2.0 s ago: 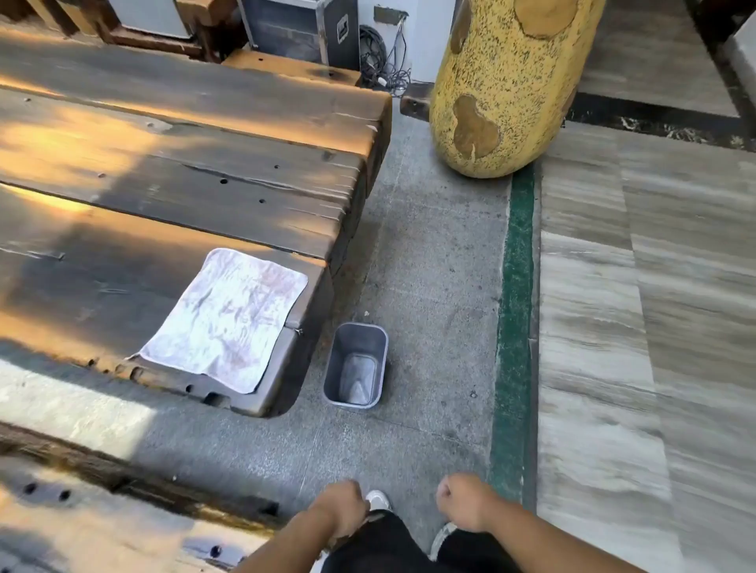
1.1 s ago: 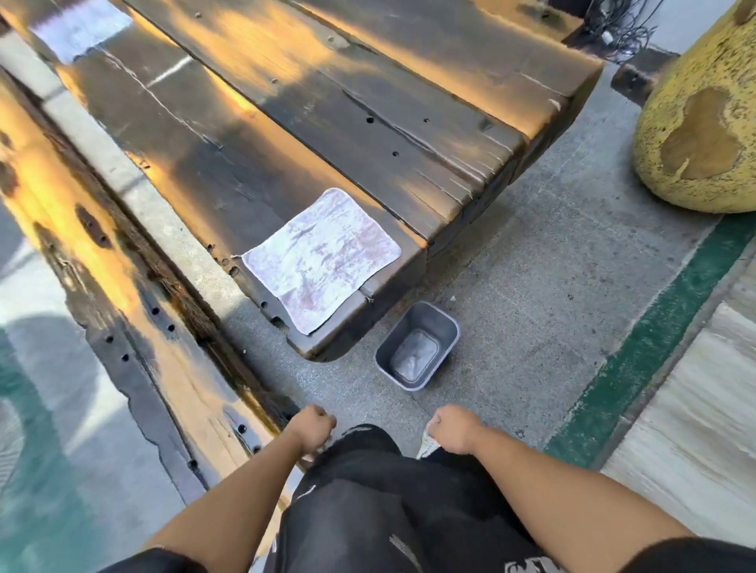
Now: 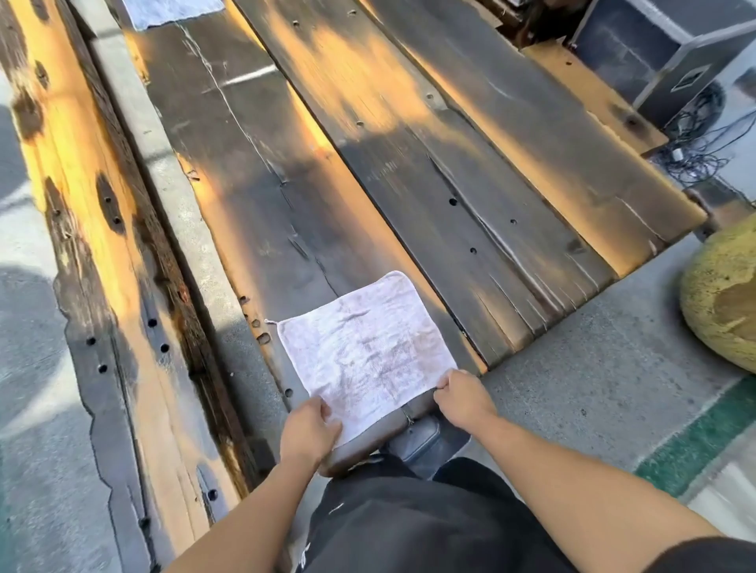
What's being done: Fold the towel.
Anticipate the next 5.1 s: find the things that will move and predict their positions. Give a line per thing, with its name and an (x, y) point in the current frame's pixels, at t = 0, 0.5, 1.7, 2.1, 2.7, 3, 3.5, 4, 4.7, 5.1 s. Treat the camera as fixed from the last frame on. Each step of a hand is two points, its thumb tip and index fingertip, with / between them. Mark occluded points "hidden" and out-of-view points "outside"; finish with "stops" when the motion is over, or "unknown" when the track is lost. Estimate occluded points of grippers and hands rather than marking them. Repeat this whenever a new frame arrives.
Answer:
white towel: (366, 352) (369, 352) (360, 333) (356, 325) (356, 323) (353, 321) (356, 326) (366, 345) (326, 357) (327, 359)
left hand: (333, 421)/(329, 419) (335, 434)/(325, 438) (309, 371)/(305, 374) (281, 328)/(281, 335) (284, 335)/(278, 344) (301, 371)/(298, 382) (299, 384)/(300, 391) (316, 407)/(309, 405) (285, 383)/(296, 387) (307, 378)/(295, 380)
right hand: (443, 392)/(440, 394) (447, 375)/(453, 356) (428, 320)/(424, 314) (401, 272)/(403, 279) (406, 275)/(410, 276) (417, 305)/(423, 306) (426, 316)/(432, 317) (425, 333)/(423, 329) (319, 386)/(307, 357) (331, 381)/(321, 374)

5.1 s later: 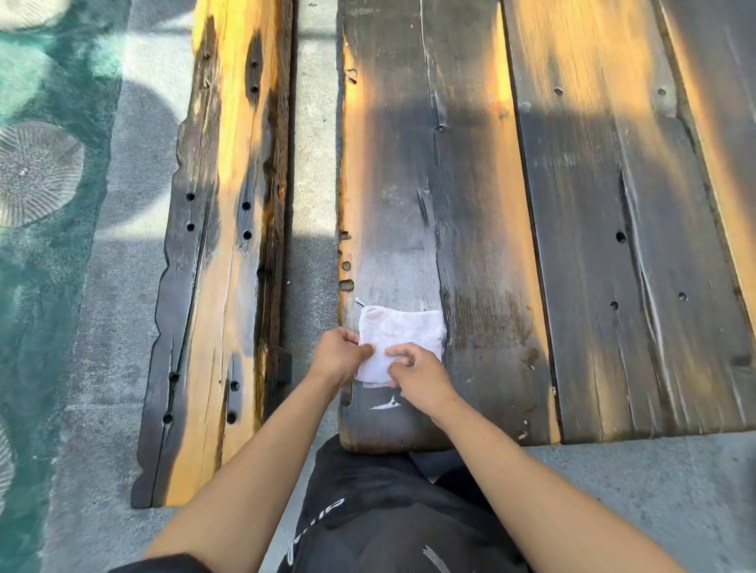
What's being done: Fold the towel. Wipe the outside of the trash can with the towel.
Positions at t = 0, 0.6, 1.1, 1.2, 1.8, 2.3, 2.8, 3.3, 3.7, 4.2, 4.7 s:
white towel: (400, 340) (401, 348) (428, 372) (425, 382) (466, 451) (482, 570) outside outside outside (442, 534) (475, 526)
left hand: (373, 349)/(361, 345) (364, 364)/(363, 374) (396, 360)/(393, 378) (397, 358)/(404, 376) (446, 418)/(450, 424) (470, 537)/(468, 551) outside outside (402, 559)/(401, 564) (436, 485)/(436, 466) (461, 482)/(446, 480)
right hand: (397, 368)/(389, 354) (437, 365)/(447, 351) (454, 400)/(431, 368) (449, 411)/(426, 378) (494, 457)/(481, 441) (502, 571)/(501, 549) outside outside outside (442, 538)/(447, 530) (475, 527)/(477, 525)

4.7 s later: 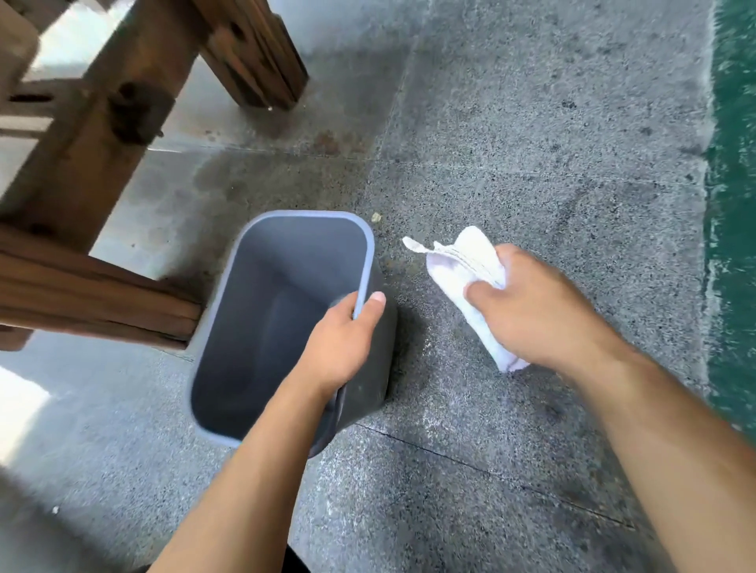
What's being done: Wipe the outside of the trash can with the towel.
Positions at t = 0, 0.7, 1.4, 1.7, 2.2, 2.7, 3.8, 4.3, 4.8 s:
white towel: (472, 284) (458, 287) (366, 316) (372, 307) (518, 238) (556, 225) (514, 252) (507, 244) (465, 271)
gray plastic trash can: (293, 325) (306, 343) (448, 335) (501, 305) (412, 330) (362, 340) (383, 350) (382, 344) (348, 372)
left hand: (379, 291)/(362, 324) (330, 273)/(347, 287) (322, 261)/(387, 276) (323, 246)/(398, 243) (259, 277)/(348, 276) (228, 275)/(309, 290) (288, 298)/(300, 377) (310, 285)/(360, 317) (284, 279)/(339, 309)
right hand: (470, 280)/(475, 276) (454, 276)/(465, 284) (355, 316)/(373, 306) (367, 335)/(379, 298) (514, 241)/(528, 220) (530, 236)/(553, 201) (510, 231)/(529, 216) (490, 239)/(502, 221) (455, 260)/(443, 234)

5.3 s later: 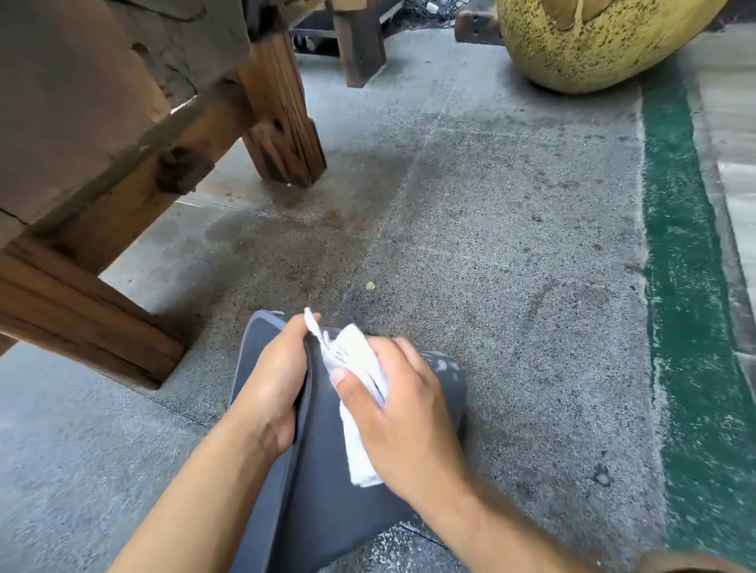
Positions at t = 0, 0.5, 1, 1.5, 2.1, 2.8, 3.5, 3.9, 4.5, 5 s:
white towel: (358, 384) (382, 362) (486, 425) (333, 400) (407, 365) (416, 354) (310, 384) (346, 447) (371, 527) (275, 348)
gray plastic trash can: (337, 443) (347, 430) (353, 431) (342, 433) (336, 429) (343, 412) (339, 457) (322, 434) (303, 436) (302, 451)
left hand: (327, 315)/(350, 345) (344, 313)/(378, 352) (320, 316)/(350, 348) (308, 307)/(340, 352) (283, 315)/(256, 361) (274, 347)/(287, 324) (306, 334)/(293, 365) (282, 318)/(268, 347) (262, 316)/(268, 322) (252, 327)/(241, 354)
right hand: (341, 367)/(347, 344) (379, 347)/(385, 344) (489, 395)/(493, 403) (312, 399)/(316, 379) (395, 362)/(396, 349) (405, 344)/(410, 338) (338, 392)/(303, 380) (381, 458)/(325, 463) (396, 528)/(353, 547) (294, 364)/(262, 360)

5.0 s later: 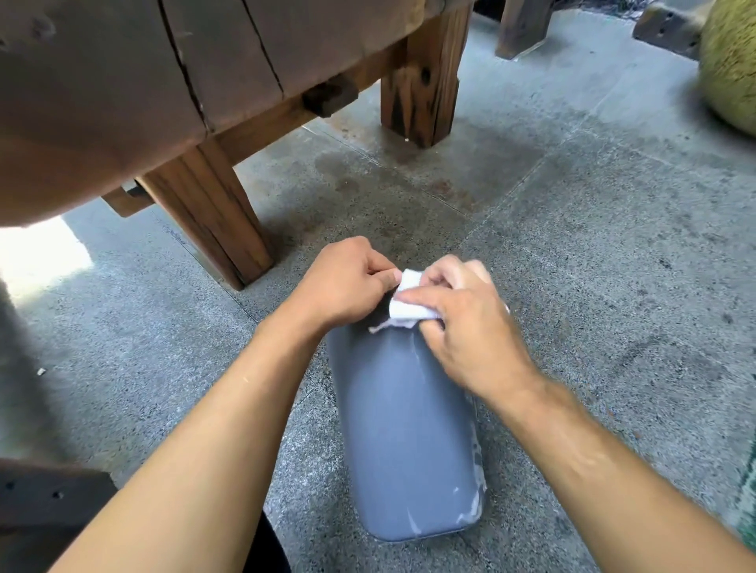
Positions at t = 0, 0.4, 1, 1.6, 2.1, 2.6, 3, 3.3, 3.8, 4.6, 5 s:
white towel: (413, 301) (442, 498) (404, 386) (425, 473) (569, 370) (457, 375) (481, 365) (417, 391) (403, 458) (377, 469) outside
gray plastic trash can: (408, 408) (390, 393) (383, 402) (388, 424) (446, 405) (414, 396) (393, 395) (392, 401) (387, 393) (389, 382) (387, 387)
left hand: (395, 272)/(375, 294) (376, 269)/(374, 283) (383, 253)/(358, 288) (414, 284)/(392, 299) (496, 263)/(468, 323) (504, 306)/(441, 347) (428, 338)/(442, 347) (442, 326)/(463, 325) (422, 310)/(437, 308) (419, 296)/(422, 296) (412, 282)/(414, 280)
right hand: (426, 323)/(398, 308) (443, 540)/(423, 537) (415, 411)/(382, 402) (449, 471)/(416, 484) (564, 372)/(550, 351) (473, 372)/(449, 347) (493, 364)/(473, 339) (457, 385)/(419, 371) (416, 482)/(376, 468) (365, 484)/(354, 484) (402, 571)/outside

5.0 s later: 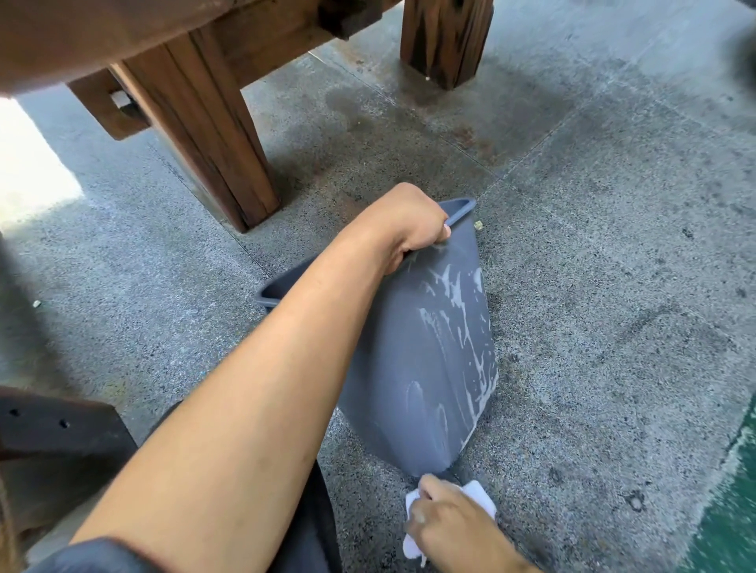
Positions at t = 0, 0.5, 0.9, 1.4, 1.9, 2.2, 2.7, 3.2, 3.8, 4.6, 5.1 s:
white towel: (443, 515) (421, 351) (442, 477) (462, 293) (432, 323) (449, 423) (487, 296) (427, 294) (428, 412) (442, 355) (433, 334)
left hand: (442, 228)/(444, 227) (455, 249)/(467, 248) (451, 258)/(473, 254) (463, 263)/(487, 254) (436, 252)/(466, 246) (417, 255)/(443, 249) (455, 254)/(459, 258) (437, 257)/(458, 261) (456, 266)/(467, 253) (448, 255)/(455, 254) (442, 239)/(443, 242)
right hand: (412, 510)/(406, 517) (466, 359)/(414, 355) (444, 488)/(420, 485) (494, 300)/(455, 285) (439, 334)/(410, 332) (451, 447)/(427, 447) (509, 304)/(489, 283) (432, 294)/(425, 265) (422, 431)/(407, 434) (460, 322)/(481, 296) (417, 325)/(466, 314)

